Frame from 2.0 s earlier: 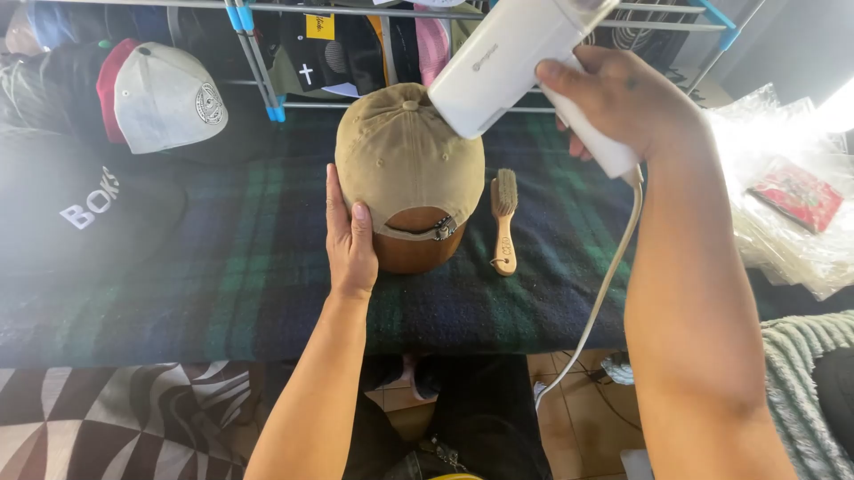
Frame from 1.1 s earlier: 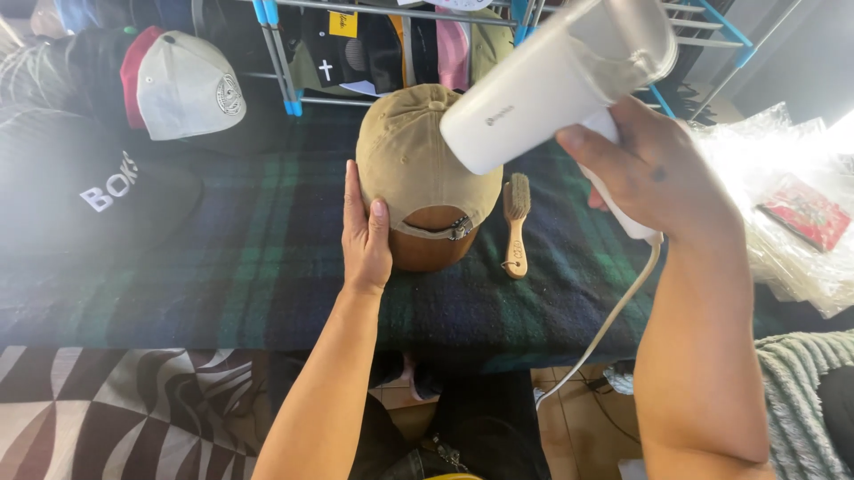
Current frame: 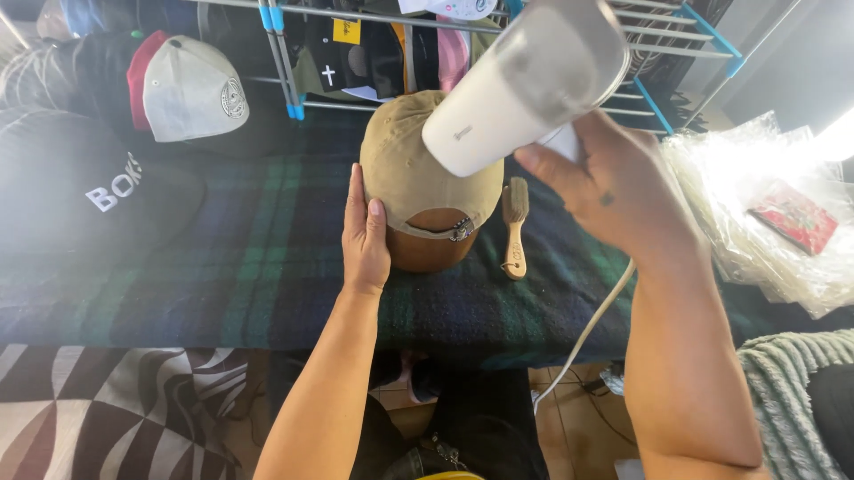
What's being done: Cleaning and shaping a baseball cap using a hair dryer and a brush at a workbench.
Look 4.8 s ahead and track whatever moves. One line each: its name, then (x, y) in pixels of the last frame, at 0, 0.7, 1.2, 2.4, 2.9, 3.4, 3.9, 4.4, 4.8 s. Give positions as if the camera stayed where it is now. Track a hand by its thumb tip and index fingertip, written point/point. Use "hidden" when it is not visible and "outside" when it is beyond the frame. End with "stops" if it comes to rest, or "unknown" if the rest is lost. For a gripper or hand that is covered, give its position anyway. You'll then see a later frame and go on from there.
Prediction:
tan baseball cap: (419, 165) (429, 161) (426, 162) (417, 170) (432, 142) (433, 166) (433, 166) (455, 176) (432, 160)
white handheld steamer (hair dryer): (527, 87) (553, 242) (569, 150) (511, 89) (452, 228) (366, 296) (313, 154) (370, 130) (336, 256)
left hand: (373, 201)/(354, 169) (374, 199)/(352, 165) (375, 201)/(353, 166) (374, 204)/(356, 171) (367, 202)/(359, 171) (433, 354)/(443, 325) (351, 219)/(353, 256) (377, 203)/(358, 188) (370, 266)/(372, 277)
right hand: (522, 151)/(531, 104) (543, 268)/(529, 281) (564, 195)/(570, 215) (516, 150)/(521, 123) (488, 273)/(496, 200) (424, 337)/(428, 288) (503, 203)/(506, 180) (500, 131)/(497, 121) (506, 134)/(499, 122)

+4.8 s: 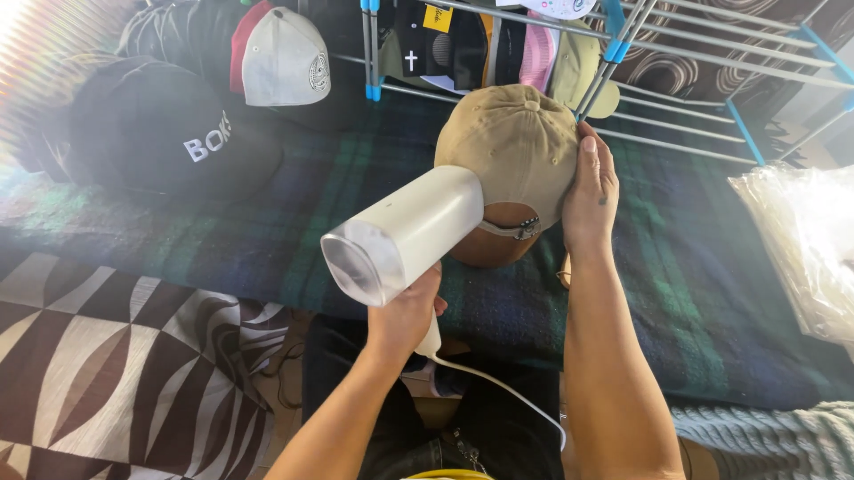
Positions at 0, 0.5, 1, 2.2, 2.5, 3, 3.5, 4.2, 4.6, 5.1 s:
white handheld steamer (hair dryer): (403, 233) (370, 165) (386, 209) (386, 82) (371, 172) (382, 114) (358, 141) (359, 149) (318, 213) (459, 300)
left hand: (435, 247)/(433, 260) (422, 210)/(422, 256) (415, 234)/(415, 263) (378, 107)/(373, 132) (375, 201)/(369, 225) (389, 162)/(381, 181) (385, 192)/(373, 207) (377, 191)/(371, 204) (370, 247)/(379, 272) (459, 344)/(422, 307)
right hand: (590, 138)/(583, 124) (585, 121)/(571, 108) (584, 119)/(572, 110) (583, 125)/(574, 112) (584, 126)/(574, 111) (585, 126)/(573, 112) (588, 127)/(575, 112) (590, 128)/(579, 112) (642, 181)/(631, 168) (565, 159)/(582, 112)

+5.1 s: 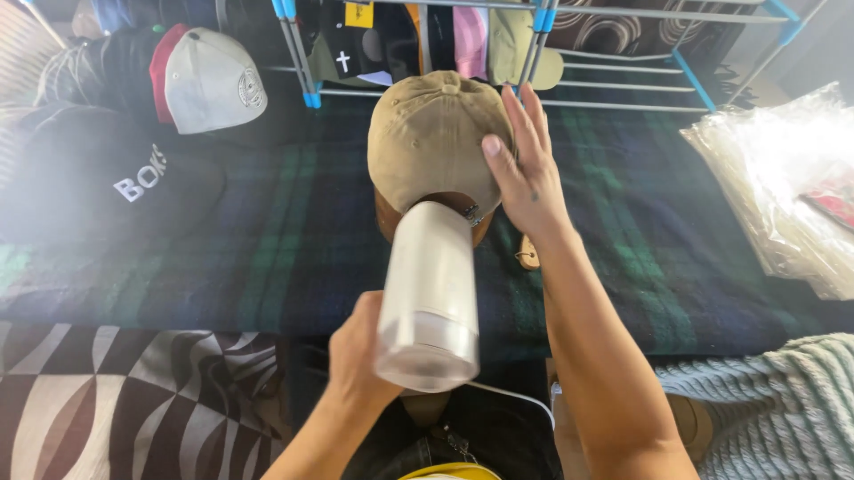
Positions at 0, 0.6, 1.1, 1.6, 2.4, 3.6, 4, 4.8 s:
tan baseball cap: (439, 143) (428, 143) (433, 135) (433, 135) (443, 137) outside (436, 33) (437, 174)
white handheld steamer (hair dryer): (430, 293) (425, 285) (395, 284) (652, 165) (623, 190) stops
left hand: (427, 339)/(388, 308) (393, 311)/(382, 297) (426, 313)/(391, 281) (630, 270)/(594, 220) (380, 84)/(383, 77) outside (364, 37)/(372, 43) (381, 237)/(393, 226)
right hand: (490, 140)/(504, 90) (470, 124)/(467, 99) (531, 281)/(514, 287) (613, 242)/(639, 222) (610, 244)/(635, 220) outside (513, 42)/(507, 41) (508, 250)/(501, 234)

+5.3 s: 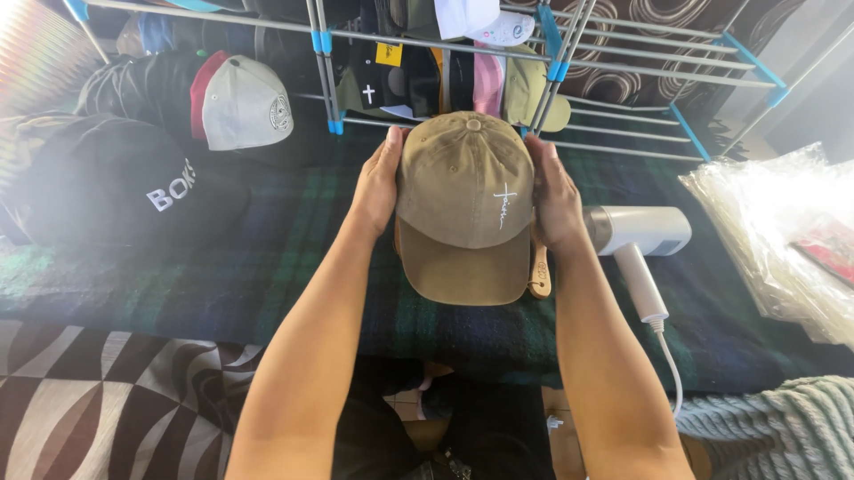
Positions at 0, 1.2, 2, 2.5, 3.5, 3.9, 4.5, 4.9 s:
white handheld steamer (hair dryer): (635, 232) (635, 232) (593, 193) (326, 69) (337, 175) (336, 183) (339, 140) (320, 184)
left hand: (401, 126)/(418, 125) (328, 203)/(340, 196) (553, 318)/(547, 262) (327, 132)/(333, 141) (349, 216)/(348, 228) (344, 223)/(337, 233) (349, 187)/(340, 197) (328, 226)/(315, 231)
right hand: (557, 146)/(531, 138) (631, 261)/(674, 251) (551, 335)/(672, 280) (540, 183)/(546, 156) (531, 140)/(511, 143) (535, 139)/(508, 148) (535, 142)/(511, 145) (535, 150)/(516, 153)

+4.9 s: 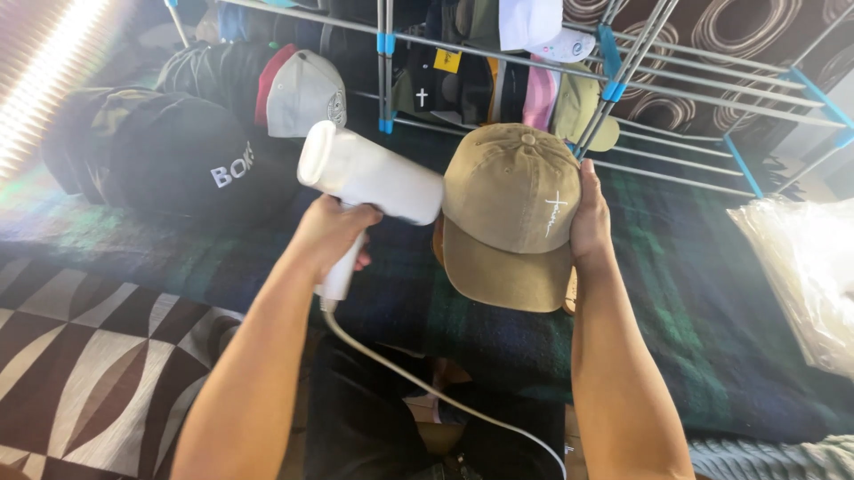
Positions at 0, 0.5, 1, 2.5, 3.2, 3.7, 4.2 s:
tan baseball cap: (511, 213) (508, 213) (513, 212) (523, 212) (515, 220) (511, 236) (514, 211)
white handheld steamer (hair dryer): (372, 175) (504, 68) (388, 158) (438, 248) (458, 112) (545, 129) (412, 246)
left hand: (376, 215)/(363, 218) (477, 105)/(463, 91) (393, 200)/(388, 213) (407, 269)/(397, 242) (447, 177)/(443, 123) (494, 197)/(472, 137) (378, 258)/(372, 228)
right hand: (589, 163)/(567, 165) (584, 159)/(570, 138) (588, 163)/(571, 141) (586, 161)/(571, 143) (585, 158)/(567, 142) (586, 165)/(564, 152) (587, 160)/(573, 142)

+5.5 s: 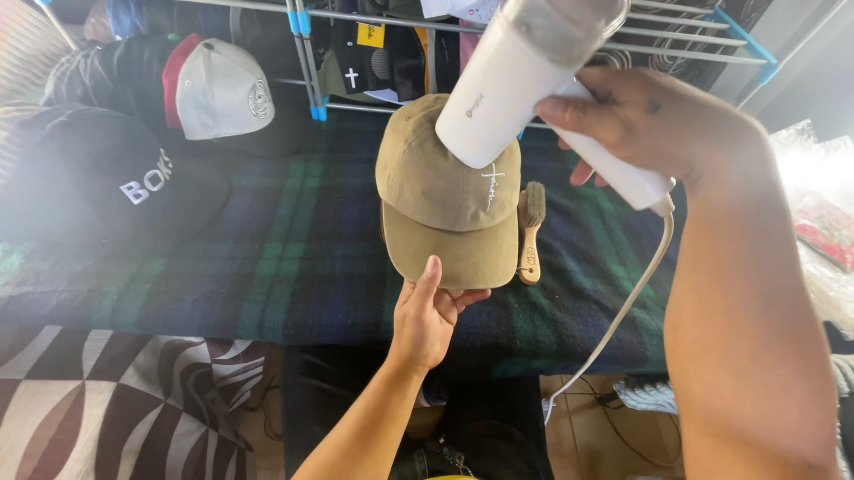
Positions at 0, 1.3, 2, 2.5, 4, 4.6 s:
white handheld steamer (hair dryer): (523, 69) (585, 223) (537, 229) (581, 243) (615, 183) (594, 190)
left hand: (433, 261)/(437, 233) (425, 266)/(434, 242) (430, 49)/(447, 93) (396, 77)/(416, 101) (399, 254)/(406, 224) (399, 254)/(420, 235)
right hand: (542, 107)/(541, 112) (553, 261)/(576, 264) (576, 282)/(583, 283) (584, 280)/(599, 263) (638, 209)/(593, 239) (606, 222)/(570, 241)

